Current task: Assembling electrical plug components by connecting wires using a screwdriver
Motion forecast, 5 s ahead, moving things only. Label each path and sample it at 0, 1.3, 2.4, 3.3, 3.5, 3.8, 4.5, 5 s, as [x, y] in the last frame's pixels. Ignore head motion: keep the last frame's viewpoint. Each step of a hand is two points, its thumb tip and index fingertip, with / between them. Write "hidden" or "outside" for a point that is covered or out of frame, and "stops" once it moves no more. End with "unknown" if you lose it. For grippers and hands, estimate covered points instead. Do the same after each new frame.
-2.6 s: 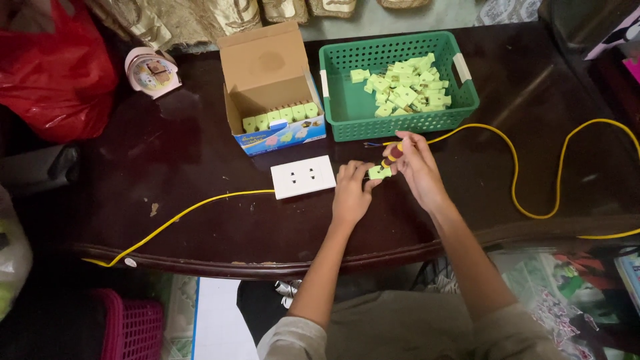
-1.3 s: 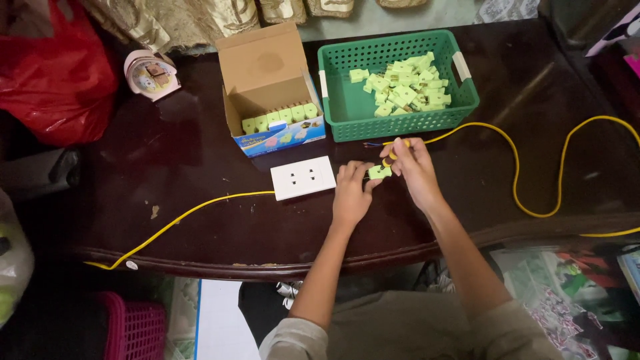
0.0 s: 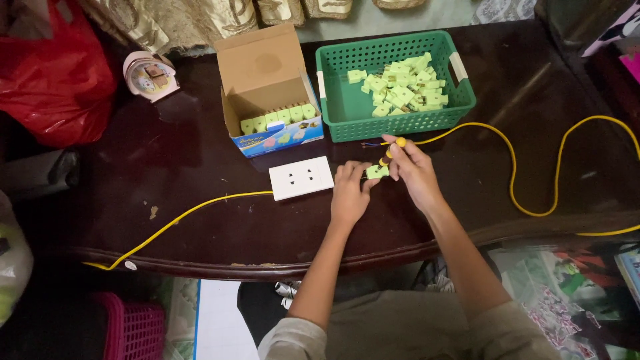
red and yellow screwdriver: [391, 154] [394, 152] [408, 151] [401, 154] [400, 155] [401, 155] [398, 150] [410, 152]
green plug base half: [377, 173] [377, 173] [376, 171] [382, 189] [382, 189] [382, 189] [380, 188] [376, 184]
green plug cover half: [377, 171] [377, 171] [376, 169] [382, 187] [381, 187] [381, 187] [380, 186] [376, 179]
left hand: [379, 179]/[371, 167] [378, 178]/[371, 166] [374, 178]/[370, 164] [383, 196]/[374, 178] [389, 189]/[376, 174] [393, 186]/[378, 169] [386, 199]/[372, 179] [376, 188]/[370, 177]
right hand: [395, 148]/[387, 139] [389, 149]/[396, 142] [426, 141]/[427, 138] [416, 144]/[420, 140] [415, 145]/[418, 140] [414, 145]/[417, 140] [414, 148]/[418, 149] [411, 164]/[416, 149]

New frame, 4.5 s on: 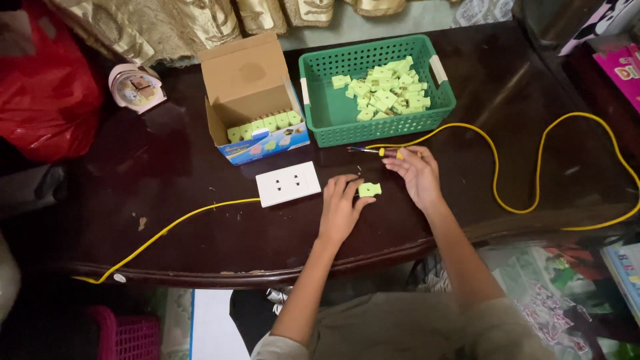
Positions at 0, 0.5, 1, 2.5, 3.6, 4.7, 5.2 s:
red and yellow screwdriver: [386, 152] [398, 153] [398, 155] [390, 167] [379, 180] stops
green plug cover half: [370, 188] [364, 181] [372, 206] [370, 199] stops
left hand: [376, 200]/[362, 181] [365, 189]/[359, 179] [373, 198]/[364, 200] [346, 179]/[348, 180] [347, 173]/[347, 166] [353, 178]/[353, 173] [356, 181]/[355, 174]
right hand: [401, 149]/[405, 150] [400, 165]/[403, 150] [398, 166]/[400, 151] [380, 169]/[385, 161] [372, 185]/[375, 176] [372, 184]/[373, 175] [371, 181]/[374, 168]

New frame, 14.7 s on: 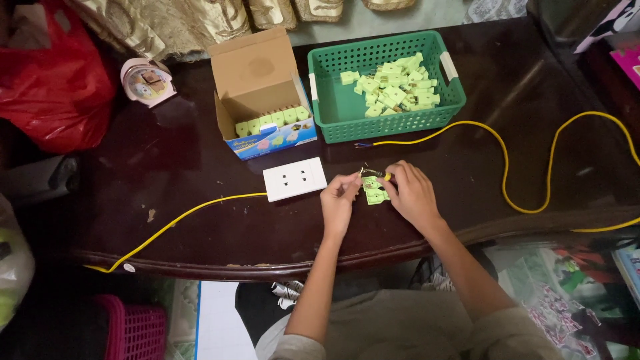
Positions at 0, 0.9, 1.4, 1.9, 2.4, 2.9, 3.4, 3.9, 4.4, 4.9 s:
red and yellow screwdriver: [388, 177] [384, 152] [400, 153] stops
small brass plug pin: [360, 172] [364, 177] [367, 178] [369, 179] stops
yellow cable with stripped ends: [506, 173] [506, 173] [506, 173] [506, 173] [527, 181] [532, 188] stops
right hand: [378, 180]/[388, 174] [380, 151]/[386, 138] [379, 144]/[379, 140] [374, 142]/[380, 141] [398, 152]/[399, 153] [384, 177]/[386, 178] [388, 175]/[393, 177] [388, 177]/[390, 179] [381, 181]/[381, 180] [380, 181]/[373, 171]

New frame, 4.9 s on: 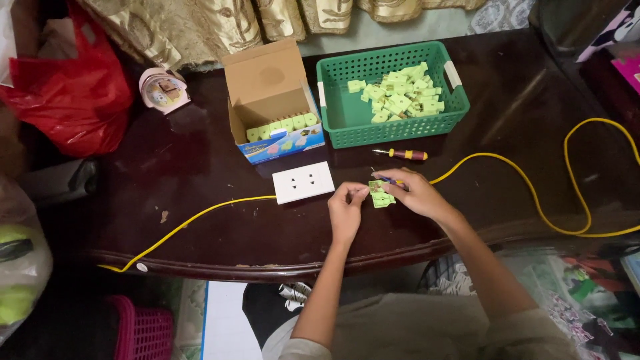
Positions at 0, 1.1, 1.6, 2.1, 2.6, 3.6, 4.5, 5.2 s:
left hand: [367, 187]/[367, 188] [367, 188]/[366, 188] [366, 187]/[366, 188] [367, 187]/[366, 188] [365, 186]/[364, 184] [351, 190]/[357, 189] [360, 185]/[359, 187] [374, 180]/[374, 172]
right hand: [382, 185]/[375, 176] [380, 185]/[380, 179] [380, 186]/[380, 182] [380, 186]/[383, 183] [385, 182]/[387, 180] [394, 179]/[394, 183] [395, 177]/[395, 181] [389, 183]/[391, 188]

